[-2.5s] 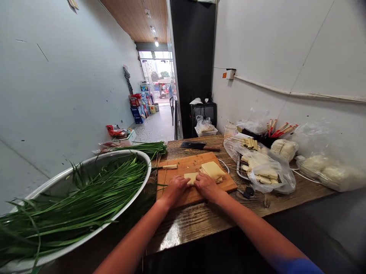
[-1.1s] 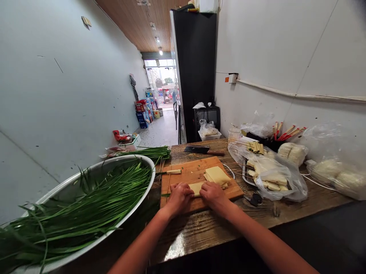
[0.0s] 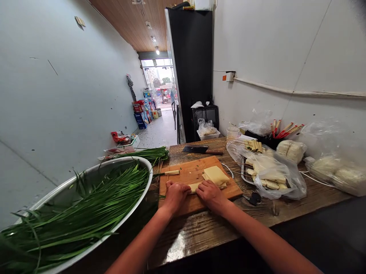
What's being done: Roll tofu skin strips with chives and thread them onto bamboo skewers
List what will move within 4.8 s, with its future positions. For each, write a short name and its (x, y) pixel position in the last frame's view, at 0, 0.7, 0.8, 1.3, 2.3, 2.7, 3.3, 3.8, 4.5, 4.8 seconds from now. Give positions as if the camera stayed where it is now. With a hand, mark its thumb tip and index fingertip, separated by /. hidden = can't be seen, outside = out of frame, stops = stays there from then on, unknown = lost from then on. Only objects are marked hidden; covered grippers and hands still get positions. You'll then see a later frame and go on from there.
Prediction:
bamboo skewer with tofu-chive roll: (171, 173) (171, 173) (171, 173) (171, 173) (171, 173) (179, 180) (194, 195) (212, 212) (203, 201) (201, 202)
left hand: (189, 190)/(190, 195) (190, 189)/(191, 193) (191, 190)/(191, 192) (191, 189)/(190, 192) (189, 187)/(188, 187) stops
right hand: (198, 194)/(199, 194) (197, 190)/(197, 189) (198, 189)/(197, 188) (199, 185)/(199, 186) unknown

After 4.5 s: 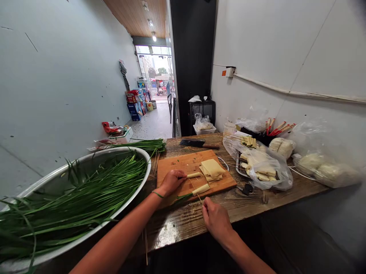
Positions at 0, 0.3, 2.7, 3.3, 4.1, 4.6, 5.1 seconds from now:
tofu skin sheet for a chive roll: (193, 175) (193, 175) (163, 164) (163, 168) stops
bamboo skewer with tofu-chive roll: (199, 191) (197, 192) (161, 168) (161, 172) stops
tofu skin sheet for a chive roll: hidden hidden (213, 166) (212, 164) (184, 179) stops
left hand: (187, 178)/(189, 179) (186, 177)/(188, 178) (166, 209)/(176, 193) (214, 173)/(213, 173) (180, 201)/(185, 192) (101, 196)/(108, 195) (106, 185)/(109, 189)
right hand: (206, 206)/(204, 209) (203, 208)/(201, 210) (171, 176)/(171, 177) (224, 167)/(223, 169) (193, 184)/(193, 187) (122, 194)/(125, 188) (122, 172)/(116, 170)

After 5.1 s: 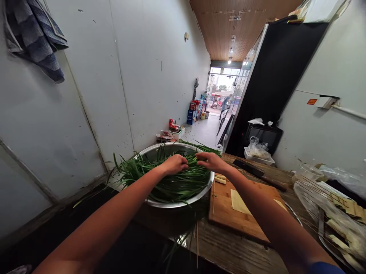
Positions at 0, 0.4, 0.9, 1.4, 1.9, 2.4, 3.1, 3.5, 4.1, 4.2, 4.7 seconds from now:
small bunch of green chives: (190, 160) (195, 161) (199, 160) (195, 164) (205, 155) (260, 170) (292, 183) (280, 180) (278, 176) (277, 176) (269, 189)
left hand: (188, 168)/(187, 171) (191, 168)/(189, 172) (193, 168)/(193, 170) (188, 166)/(185, 170) (203, 161)/(199, 167) (266, 175)/(256, 179) (291, 181)/(278, 185) (269, 174)/(267, 179) (276, 177)/(274, 177) (278, 179)/(277, 181) (278, 191)/(268, 197)
right hand: (200, 163)/(195, 159) (205, 165)/(200, 159) (207, 163)/(201, 155) (227, 145)/(223, 149) (211, 158)/(208, 155) (263, 174)/(262, 175) (292, 185)/(287, 188) (304, 174)/(293, 176) (290, 176)/(279, 176) (289, 176)/(278, 177) (280, 193)/(273, 181)

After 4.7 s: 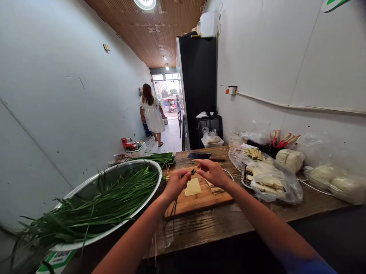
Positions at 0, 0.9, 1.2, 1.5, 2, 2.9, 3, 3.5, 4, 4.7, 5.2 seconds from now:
small bunch of green chives: (190, 174) (195, 191) (196, 191) (195, 191) (195, 191) hidden hidden hidden hidden hidden hidden
left hand: (193, 172)/(192, 180) (194, 190)/(194, 194) (195, 191)/(194, 194) (193, 195)/(194, 194) (194, 191)/(192, 195) (191, 193)/(192, 194) (193, 196)/(193, 196) (191, 192)/(192, 193) (190, 192)/(190, 194) (193, 193)/(193, 197) (192, 192)/(192, 197)
right hand: (195, 173)/(192, 166) (201, 190)/(201, 191) (201, 192)/(202, 192) (200, 193)/(201, 193) (200, 191)/(202, 192) (198, 192)/(197, 194) (199, 192)/(197, 194) (200, 191)/(198, 193) (199, 190)/(199, 192) (200, 188)/(199, 190) (196, 193)/(197, 194)

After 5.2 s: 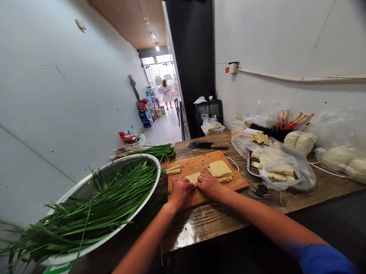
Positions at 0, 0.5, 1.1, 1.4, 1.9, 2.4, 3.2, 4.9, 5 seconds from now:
left hand: (194, 186)/(195, 190) (193, 187)/(194, 190) (191, 184)/(192, 190) (192, 186)/(193, 189) (190, 183)/(191, 187) (190, 181)/(192, 184) (190, 179)/(190, 182) (192, 177)/(189, 178) (190, 178)/(188, 179)
right hand: (199, 186)/(200, 187) (199, 183)/(200, 186) (200, 182)/(199, 182) (201, 184)/(200, 183) (197, 183)/(198, 183) (197, 180)/(197, 179) (196, 177)/(195, 176) unknown

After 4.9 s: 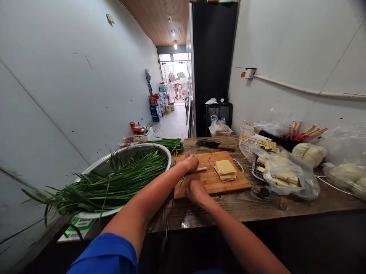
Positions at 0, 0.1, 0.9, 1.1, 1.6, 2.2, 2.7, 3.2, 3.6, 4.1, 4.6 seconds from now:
tofu skin sheet for a chive roll: hidden hidden (193, 193) (214, 185) (205, 177) (204, 176) (203, 176) stops
bamboo skewer with tofu-chive roll: hidden hidden (193, 198) (215, 191) (206, 181) (205, 180) (204, 181) (202, 181) stops

